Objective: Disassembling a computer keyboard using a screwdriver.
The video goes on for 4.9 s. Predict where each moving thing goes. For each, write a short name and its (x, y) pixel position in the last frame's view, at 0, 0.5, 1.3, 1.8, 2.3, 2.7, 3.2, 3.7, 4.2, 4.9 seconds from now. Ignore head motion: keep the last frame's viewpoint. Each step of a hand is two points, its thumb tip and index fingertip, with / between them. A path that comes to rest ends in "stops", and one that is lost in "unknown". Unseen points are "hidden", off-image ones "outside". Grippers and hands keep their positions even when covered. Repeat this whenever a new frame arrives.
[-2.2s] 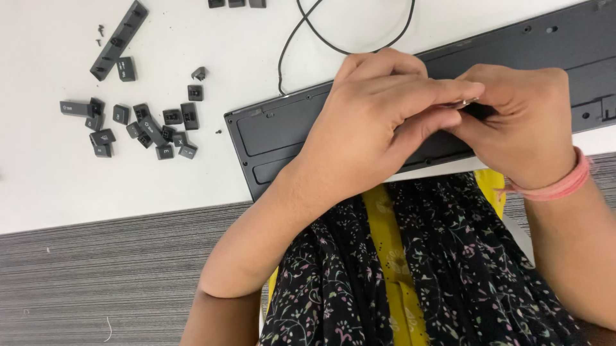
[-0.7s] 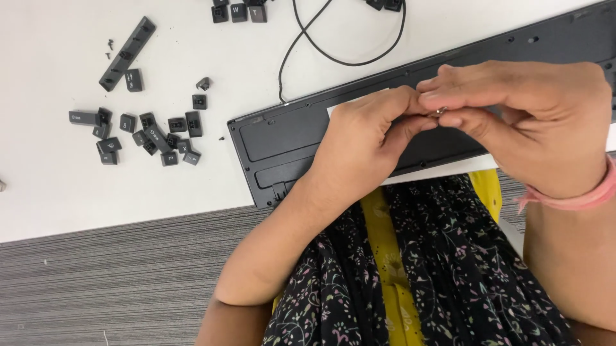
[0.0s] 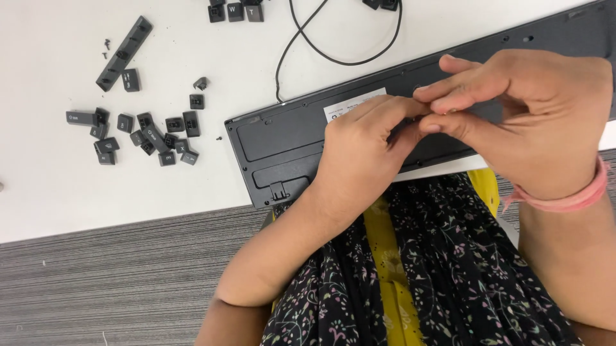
thin silver screwdriver: (429, 111) (427, 112) (434, 113) (438, 110) (442, 109) (433, 123) (438, 123) (430, 121) (461, 113) (493, 112)
left hand: (427, 120)/(424, 109) (421, 118)/(416, 109) (420, 124)/(421, 114) (421, 121)/(418, 112) (424, 129)/(427, 108) (410, 128)/(426, 114) (420, 122)/(424, 114) (419, 123)/(427, 102) (380, 196)/(385, 82) (381, 193)/(386, 80)
right hand: (429, 110)/(447, 95) (434, 97)/(434, 84) (453, 106)/(443, 92) (448, 114)/(445, 89) (433, 106)/(452, 88) (444, 122)/(444, 109) (437, 124)/(453, 104) (425, 121)/(435, 106) (430, 115)/(464, 96) (482, 103)/(519, 101)

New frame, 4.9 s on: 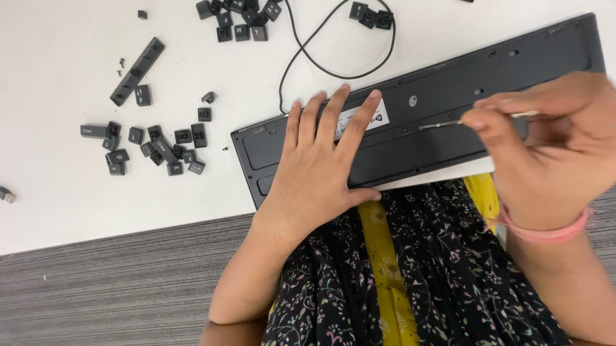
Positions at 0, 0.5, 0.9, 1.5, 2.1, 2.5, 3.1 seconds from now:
thin silver screwdriver: (478, 120) (494, 130) (506, 139) (522, 149) (474, 143) (469, 142) (435, 151)
left hand: (378, 200)/(377, 93) (380, 198)/(385, 91) (381, 198)/(389, 94) (381, 202)/(387, 96) (378, 201)/(373, 108) (377, 201)/(370, 110) (382, 206)/(381, 110)

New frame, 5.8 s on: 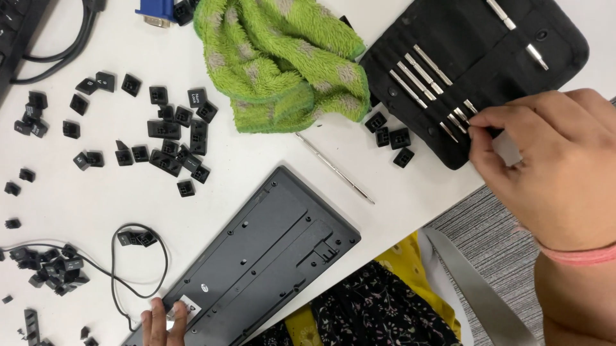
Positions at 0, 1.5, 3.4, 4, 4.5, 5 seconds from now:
thin silver screwdriver: hidden hidden hidden hidden (310, 315) outside
left hand: (183, 316)/(176, 306) (229, 345)/(180, 309) outside/(171, 301) stops
right hand: (489, 120)/(490, 119) (505, 138)/(503, 141) (537, 122)/(539, 122) unknown

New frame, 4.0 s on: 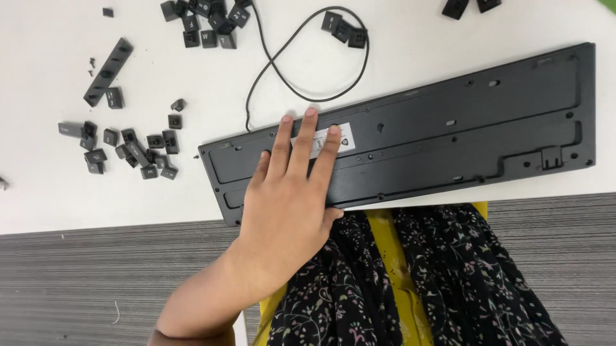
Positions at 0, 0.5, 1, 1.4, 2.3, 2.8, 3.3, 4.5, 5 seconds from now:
thin silver screwdriver: hidden (573, 205) (504, 214) (458, 155) (442, 148) (410, 161) (415, 139) (412, 143) (421, 150)
left hand: (337, 211)/(334, 129) (340, 211)/(342, 127) (340, 209)/(337, 126) (326, 199)/(330, 129) (324, 180)/(332, 120) (326, 186)/(332, 120) (327, 184)/(326, 116) (357, 195)/(334, 118) (410, 171)/(397, 148)

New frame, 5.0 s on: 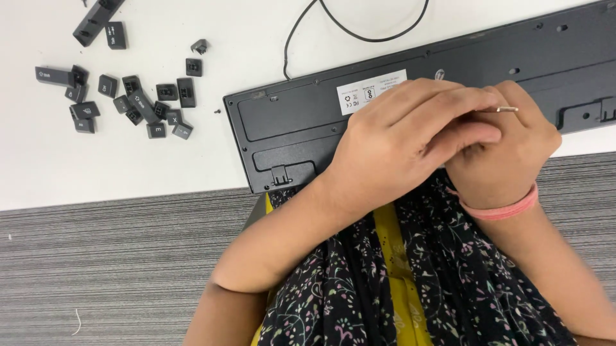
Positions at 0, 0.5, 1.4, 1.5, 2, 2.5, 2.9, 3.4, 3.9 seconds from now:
thin silver screwdriver: (486, 110) (485, 112) (467, 98) (466, 102) (455, 106) (463, 103) (462, 97) (478, 87) (546, 140)
left hand: (491, 124)/(485, 96) (471, 114)/(486, 102) (451, 109)/(468, 51) (447, 107)/(467, 53) (439, 113)/(473, 52) (443, 115)/(483, 47) (363, 176)/(382, 57) (367, 175)/(388, 61) (371, 174)/(405, 62)
right hand: (457, 98)/(469, 115) (487, 110)/(491, 95) (469, 96)/(471, 76) (481, 90)/(474, 78) (451, 102)/(472, 90) (469, 104)/(480, 95) (443, 101)/(472, 83) (448, 83)/(481, 79) (581, 141)/(568, 145)

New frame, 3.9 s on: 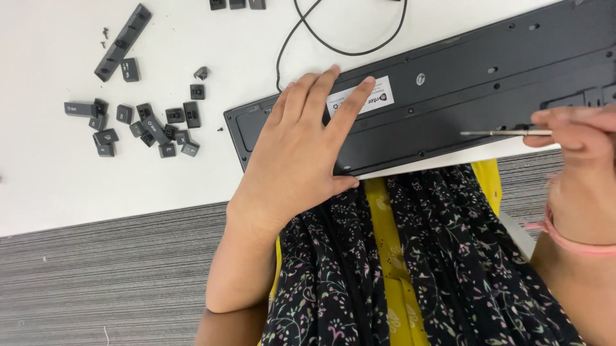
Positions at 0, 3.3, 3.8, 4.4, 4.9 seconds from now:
black keyboard: (427, 96) (348, 132) (323, 137) (344, 137) (388, 125)
left hand: (356, 183)/(368, 77) (262, 227)/(181, 148) (260, 230)/(207, 135) (272, 228)/(213, 132) (279, 227)/(239, 134)
right hand: (564, 130)/(552, 135) (409, 190)/(393, 151) (364, 189)/(342, 99) (354, 191)/(320, 104) (334, 198)/(309, 109)

